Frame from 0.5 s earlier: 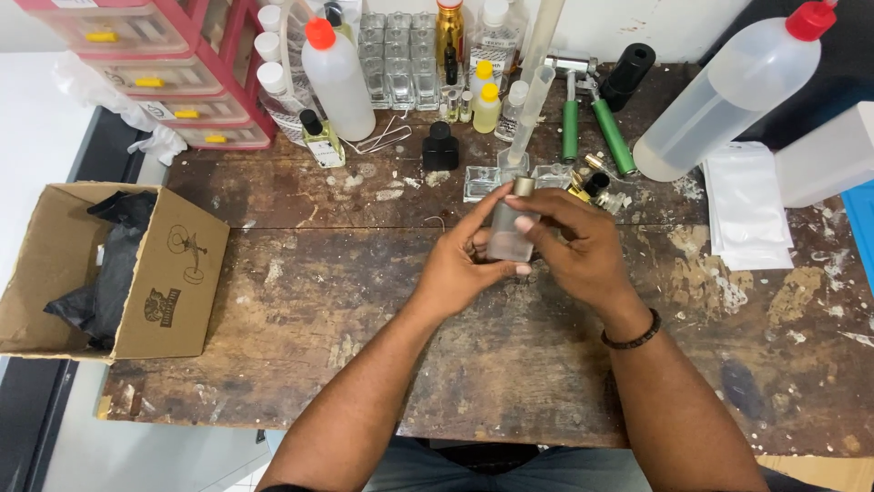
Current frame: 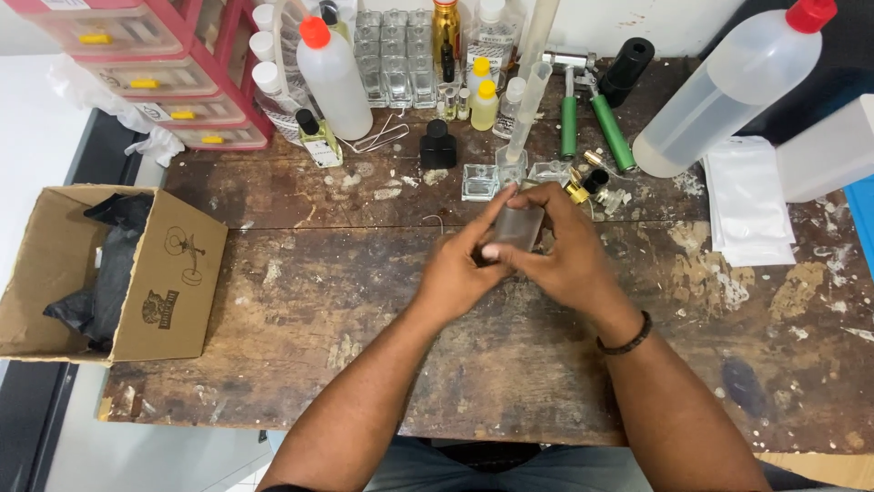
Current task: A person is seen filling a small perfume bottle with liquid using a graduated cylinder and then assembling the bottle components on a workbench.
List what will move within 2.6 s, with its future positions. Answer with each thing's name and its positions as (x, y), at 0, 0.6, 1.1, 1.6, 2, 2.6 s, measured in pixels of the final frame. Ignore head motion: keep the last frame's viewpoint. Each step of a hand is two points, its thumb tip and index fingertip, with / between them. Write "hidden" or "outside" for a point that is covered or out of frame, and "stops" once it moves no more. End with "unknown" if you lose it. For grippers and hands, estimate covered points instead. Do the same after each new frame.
frosted glass perfume bottle with metallic cap: (516, 227) (518, 227) (514, 227) (517, 231) (498, 210) (404, 177)
left hand: (512, 270)/(503, 188) (521, 272)/(501, 186) (516, 273)/(493, 188) (521, 276)/(501, 190) (493, 235)/(482, 172) (409, 199)/(393, 160)
right hand: (493, 248)/(516, 202) (508, 247)/(511, 199) (523, 225)/(503, 197) (525, 212)/(507, 200) (549, 197)/(548, 147) (557, 186)/(554, 161)

